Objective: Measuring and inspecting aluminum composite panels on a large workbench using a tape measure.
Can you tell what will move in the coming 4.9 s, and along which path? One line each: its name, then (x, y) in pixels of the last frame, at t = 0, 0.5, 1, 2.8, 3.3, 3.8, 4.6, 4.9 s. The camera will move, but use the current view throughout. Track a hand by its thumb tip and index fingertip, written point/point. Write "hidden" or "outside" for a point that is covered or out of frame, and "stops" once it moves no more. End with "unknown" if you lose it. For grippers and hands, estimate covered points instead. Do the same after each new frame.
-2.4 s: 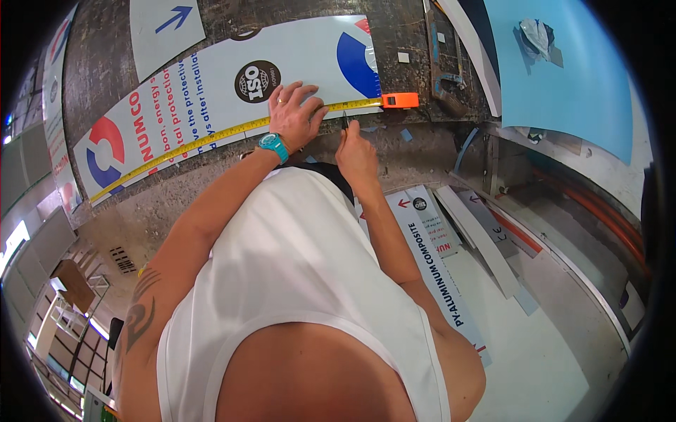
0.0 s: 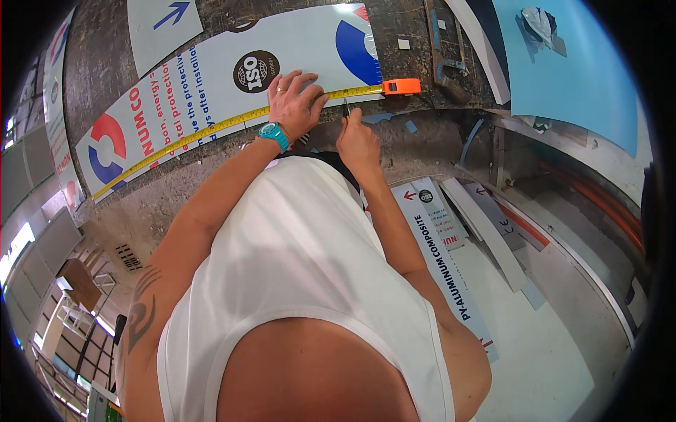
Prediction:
orange utility knife: (346, 114) (346, 113) (347, 113) hidden hidden (347, 113) (349, 112) (392, 99)

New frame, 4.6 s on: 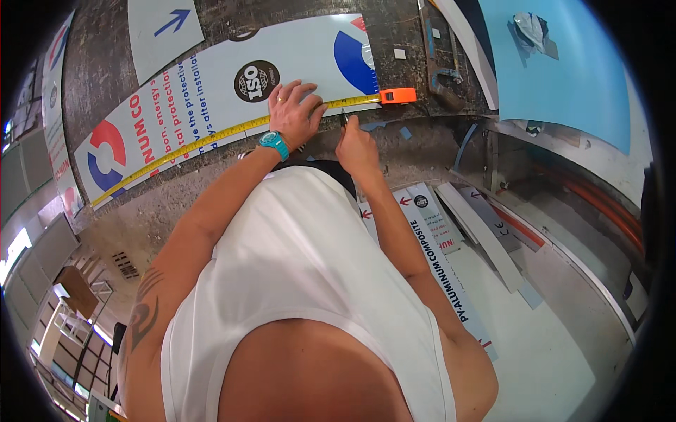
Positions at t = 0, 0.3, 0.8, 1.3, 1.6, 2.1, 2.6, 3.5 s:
orange utility knife: (345, 121) (386, 109) (403, 121) (416, 131) (419, 126) (400, 70) hidden hidden
orange tape measure with yellow blade: (398, 96) (398, 96) (402, 94) (403, 96) (406, 94) (385, 46) (367, 32) (377, 16)
left hand: (323, 108)/(319, 104) (317, 106)/(314, 103) (324, 104)/(319, 100) (323, 105)/(321, 101) (324, 106)/(320, 101) (307, 54)/(299, 54) (292, 44)/(284, 46) (282, 31)/(278, 31)
right hand: (344, 134)/(351, 132) (370, 112)/(385, 109) (389, 95)/(417, 88) (396, 97)/(422, 90) (399, 94)/(426, 90) (372, 48)/(399, 42) (352, 34)/(378, 26) (368, 22)/(395, 16)

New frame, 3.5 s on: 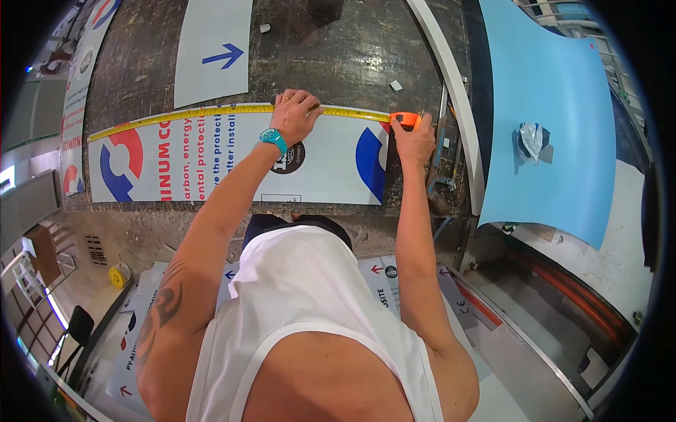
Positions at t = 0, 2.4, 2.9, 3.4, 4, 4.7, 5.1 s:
orange utility knife: hidden (353, 133) (352, 134) (352, 132) (380, 131) hidden hidden
orange tape measure with yellow blade: (405, 120) (405, 119) (405, 119) (405, 119) (405, 119) (408, 119) (376, 146)
right hand: (395, 120)/(420, 120) (349, 140)/(354, 148) (349, 139)/(354, 148) (351, 139)/(356, 147) (375, 128)/(386, 133) (398, 117)/(422, 114) (366, 144)/(388, 139)

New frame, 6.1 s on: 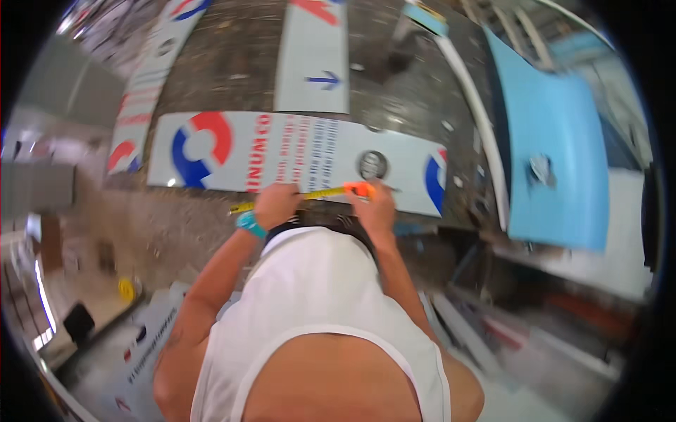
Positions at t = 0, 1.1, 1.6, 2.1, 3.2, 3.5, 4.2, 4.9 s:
orange utility knife: (380, 190) hidden (491, 170) (492, 158) (431, 193) (434, 203) (414, 251) (392, 268)
orange tape measure with yellow blade: (359, 190) (491, 199) (496, 196) stops
long white straightedge bar: (475, 100) (491, 124) (478, 97) (472, 80) (440, 147) (437, 144) (442, 116) (444, 133)
shiny metal tin with blue top: (414, 32) (414, 32) (414, 32) (414, 32) (414, 32) (414, 32) (408, 18) (397, 20)
left hand: (299, 199)/(293, 199) (344, 202)/(341, 192) (357, 214)/(352, 208) (360, 215)/(356, 211) (310, 147)/(300, 136) (385, 101)/(359, 80) (406, 43)/(384, 27) (406, 188)/(409, 146)
right hand: (351, 195)/(368, 183) (484, 205)/(495, 197) (489, 176)/(493, 173) (488, 162)/(494, 160) (419, 203)/(433, 200) (419, 210)/(435, 208) (403, 256)/(416, 251) (384, 275)/(400, 264)

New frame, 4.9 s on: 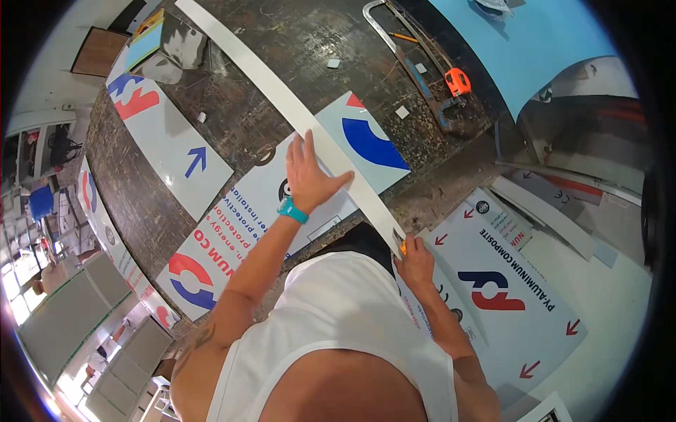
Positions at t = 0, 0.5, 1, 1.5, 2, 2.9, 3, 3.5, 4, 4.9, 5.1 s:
orange utility knife: (402, 246) (397, 236) (397, 232) (395, 219) stops
long white straightedge bar: (301, 118) (315, 132) (321, 138) stops
left hand: (347, 174)/(309, 135) (351, 185)/(311, 135) stops
right hand: (399, 257)/(407, 238) (393, 250)/(401, 231) (392, 246)/(401, 226) (388, 239)/(391, 210) stops

